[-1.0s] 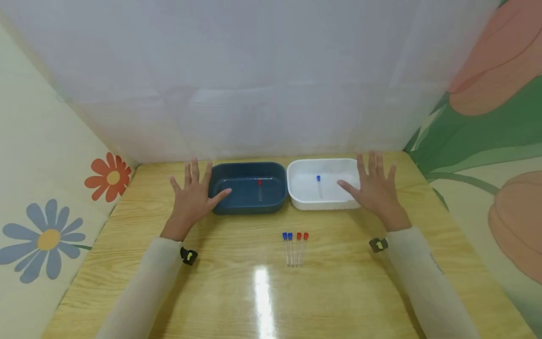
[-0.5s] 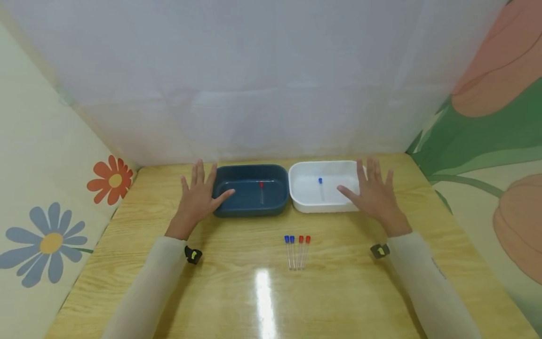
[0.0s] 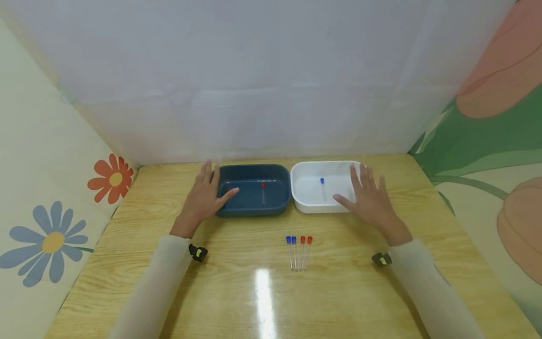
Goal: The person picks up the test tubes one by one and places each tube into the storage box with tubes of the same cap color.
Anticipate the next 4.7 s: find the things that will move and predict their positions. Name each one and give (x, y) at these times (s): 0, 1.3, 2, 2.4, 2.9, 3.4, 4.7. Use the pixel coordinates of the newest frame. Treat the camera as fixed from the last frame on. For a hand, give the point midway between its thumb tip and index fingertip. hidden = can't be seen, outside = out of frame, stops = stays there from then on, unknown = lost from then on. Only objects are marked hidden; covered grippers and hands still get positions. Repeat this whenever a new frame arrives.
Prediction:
right hand: (335, 180) (316, 208) (312, 227) (308, 238) (303, 248) unknown

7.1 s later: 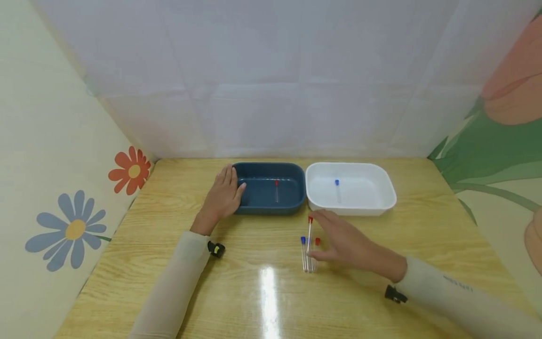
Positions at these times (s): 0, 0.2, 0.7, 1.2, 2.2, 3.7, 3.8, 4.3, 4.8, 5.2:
red-capped test tube: (309, 234) (308, 232) (301, 223) (299, 215) (293, 208) (284, 194) (284, 193) (278, 191) (274, 188) (273, 189)
right hand: (299, 233) (298, 230) (291, 223) (288, 215) (281, 207) (273, 193) (272, 192) (268, 189) (263, 188) (261, 189)

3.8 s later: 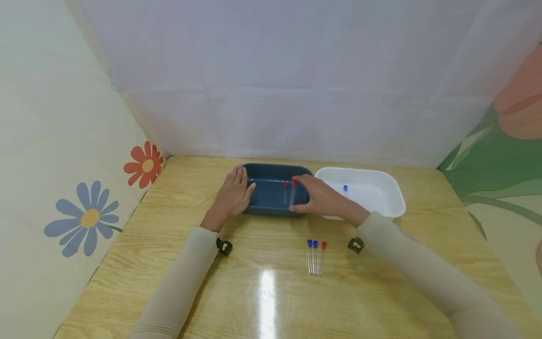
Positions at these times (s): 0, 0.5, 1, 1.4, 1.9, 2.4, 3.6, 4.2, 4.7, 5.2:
red-capped test tube: (293, 195) (287, 192) (283, 190) (282, 191) (280, 192) (279, 192) (277, 195) stops
right hand: (281, 193) (277, 190) (272, 189) (270, 190) (269, 191) (268, 193) (266, 197) (268, 193) (272, 191) (275, 191)

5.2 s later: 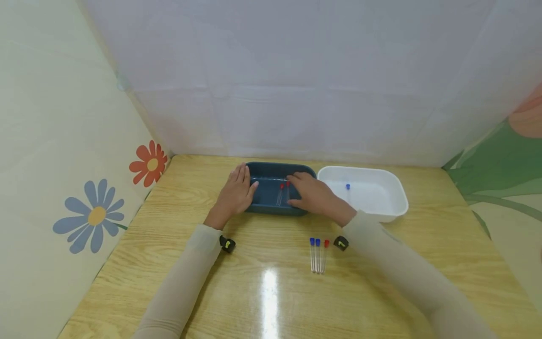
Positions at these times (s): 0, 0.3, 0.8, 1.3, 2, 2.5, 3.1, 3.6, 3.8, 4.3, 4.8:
right hand: (279, 190) (281, 193) (285, 197) (290, 205) (300, 217) (305, 228) (316, 241) (321, 253) stops

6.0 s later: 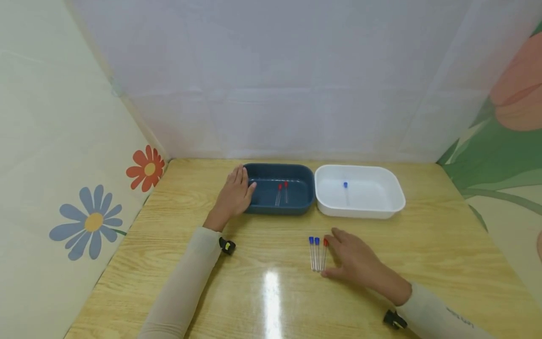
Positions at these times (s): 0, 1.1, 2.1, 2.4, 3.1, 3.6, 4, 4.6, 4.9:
red-capped test tube: (324, 255) (327, 248) (321, 236) (319, 233) (313, 224) (310, 221) (308, 219) (308, 212) (307, 211)
right hand: (314, 254) (317, 247) (311, 231) (309, 228) (303, 224) (300, 221) (299, 218) (298, 212) (297, 210)

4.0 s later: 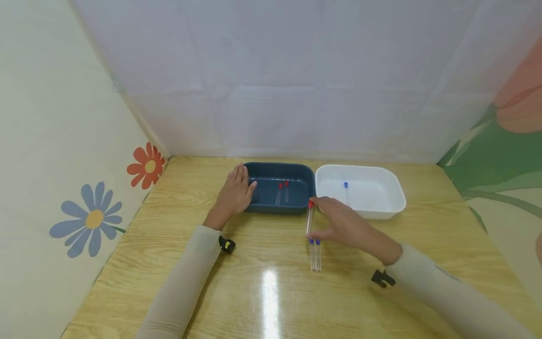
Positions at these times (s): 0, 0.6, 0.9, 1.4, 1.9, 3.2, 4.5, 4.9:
red-capped test tube: (309, 218) (309, 212) (307, 210) (303, 205) (300, 201) (293, 189) (286, 183) (284, 183)
right hand: (299, 218) (299, 211) (298, 210) (293, 204) (290, 200) (282, 188) (276, 183) (274, 183)

